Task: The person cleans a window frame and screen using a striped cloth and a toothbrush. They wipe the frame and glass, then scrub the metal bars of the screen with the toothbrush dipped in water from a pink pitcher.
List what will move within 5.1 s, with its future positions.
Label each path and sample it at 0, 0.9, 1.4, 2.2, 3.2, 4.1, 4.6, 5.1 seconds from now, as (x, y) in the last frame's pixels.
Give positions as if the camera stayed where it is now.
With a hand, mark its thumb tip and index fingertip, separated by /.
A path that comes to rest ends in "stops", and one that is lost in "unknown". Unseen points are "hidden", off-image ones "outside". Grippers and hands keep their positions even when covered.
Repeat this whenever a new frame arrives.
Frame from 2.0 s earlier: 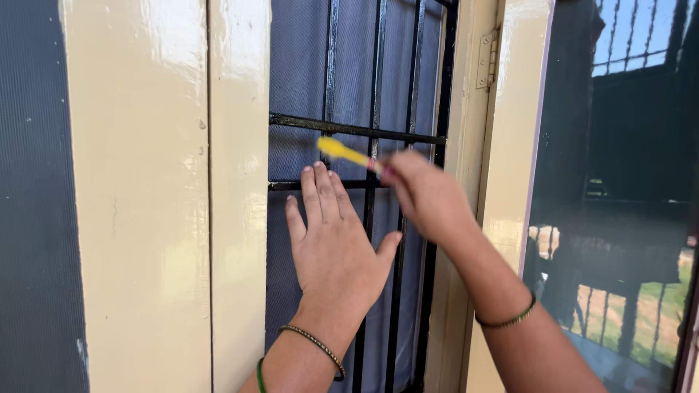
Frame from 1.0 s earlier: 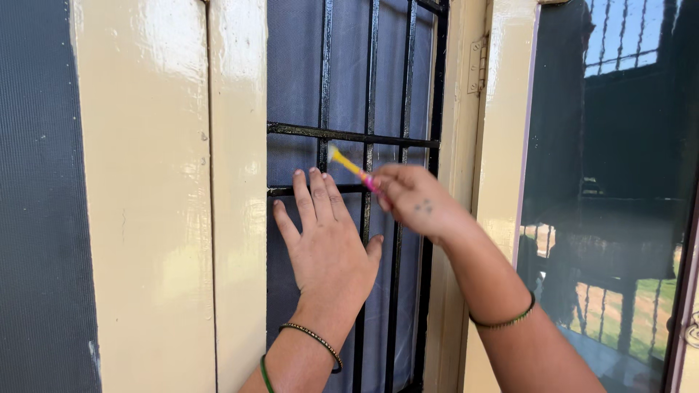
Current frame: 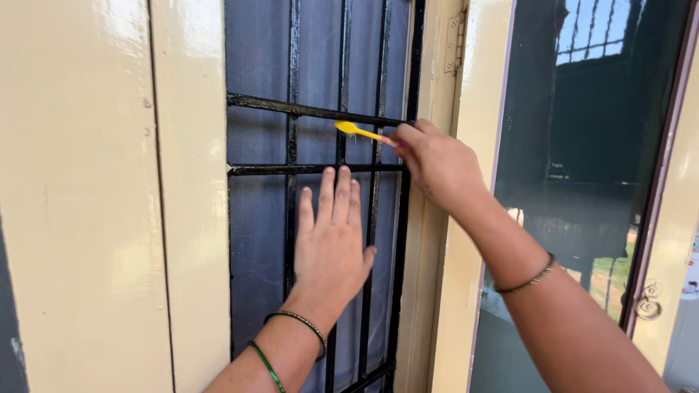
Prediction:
yellow and pink toothbrush: (387, 141) (401, 161) (405, 159) (427, 175) (367, 224) (321, 209) (308, 242) (310, 244)
left hand: (374, 249)/(352, 178) (371, 237)/(349, 167) (351, 241)/(355, 163) (360, 256)/(365, 172) (324, 247)/(299, 187) (316, 295)/(268, 261) (309, 297)/(271, 267) (306, 298)/(270, 269)
right hand: (399, 153)/(399, 148) (410, 168)/(406, 169) (419, 167)/(422, 161) (438, 181)/(439, 182) (366, 240)/(364, 232) (330, 227)/(333, 224) (320, 249)/(325, 246) (311, 239)/(304, 250)

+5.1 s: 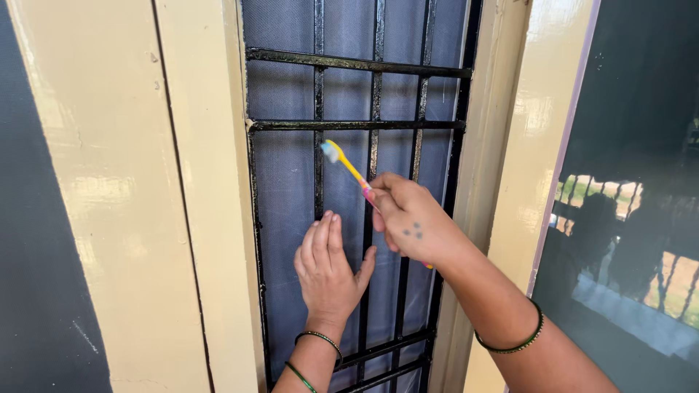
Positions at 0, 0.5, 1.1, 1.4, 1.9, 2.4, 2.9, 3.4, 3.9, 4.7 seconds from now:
yellow and pink toothbrush: (368, 193) (336, 199) (312, 259) (330, 334) (426, 363) outside outside (418, 381) (431, 375) outside
left hand: (370, 246)/(334, 217) (365, 252)/(329, 222) (327, 282)/(306, 243) outside/(310, 338) outside/(314, 358) outside outside/(345, 392) outside/(371, 358) outside/(367, 360) outside/(385, 363)
right hand: (368, 188)/(363, 199) (326, 193)/(325, 192) (299, 264)/(294, 259) (321, 339)/(317, 341) (418, 387)/(422, 384) outside outside outside outside outside

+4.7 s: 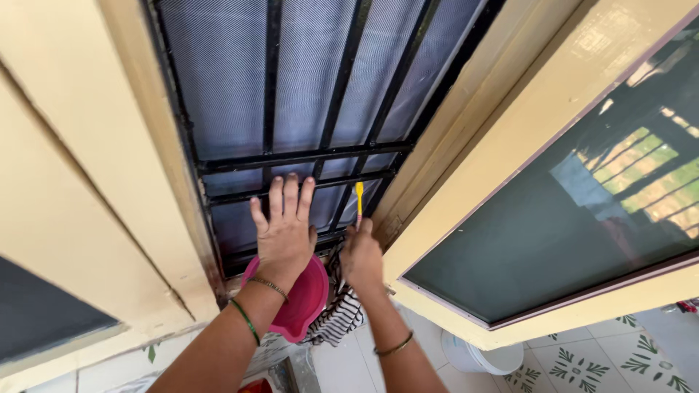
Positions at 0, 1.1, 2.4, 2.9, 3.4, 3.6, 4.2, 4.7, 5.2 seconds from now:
yellow and pink toothbrush: (359, 216) (360, 197) (364, 206) (337, 211) (342, 216) (339, 214) (347, 204) (295, 212) (286, 206)
left hand: (312, 229)/(308, 179) (306, 227)/(307, 180) (303, 230)/(308, 182) (301, 231)/(307, 183) (302, 230)/(307, 184) (301, 232)/(303, 186) (303, 230)/(308, 185) (288, 242)/(248, 184) (276, 248)/(247, 185)
right hand: (353, 231)/(360, 231) (349, 193)/(349, 201) (372, 213)/(372, 215) (340, 207)/(324, 205) (345, 223)/(334, 222) (354, 216)/(352, 209) (362, 203)/(369, 199) (306, 212)/(302, 217) (293, 211)/(282, 213)

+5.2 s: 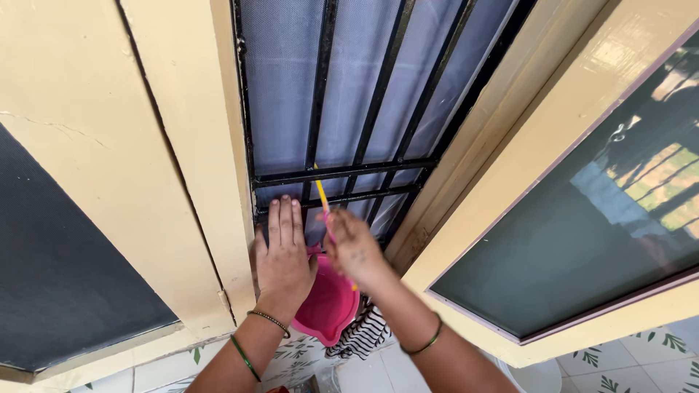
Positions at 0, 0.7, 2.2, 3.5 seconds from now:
yellow and pink toothbrush: (329, 218) (347, 192) (395, 273) (367, 291)
black and white striped cloth: (367, 329) (367, 329) (367, 329) (467, 307)
left hand: (316, 259)/(291, 201) (318, 257)/(294, 203) (335, 385)/(336, 373) (457, 315)/(443, 265)
right hand: (332, 224)/(322, 226) (356, 204)/(362, 199) (401, 281)/(407, 273) (487, 289)/(494, 286)

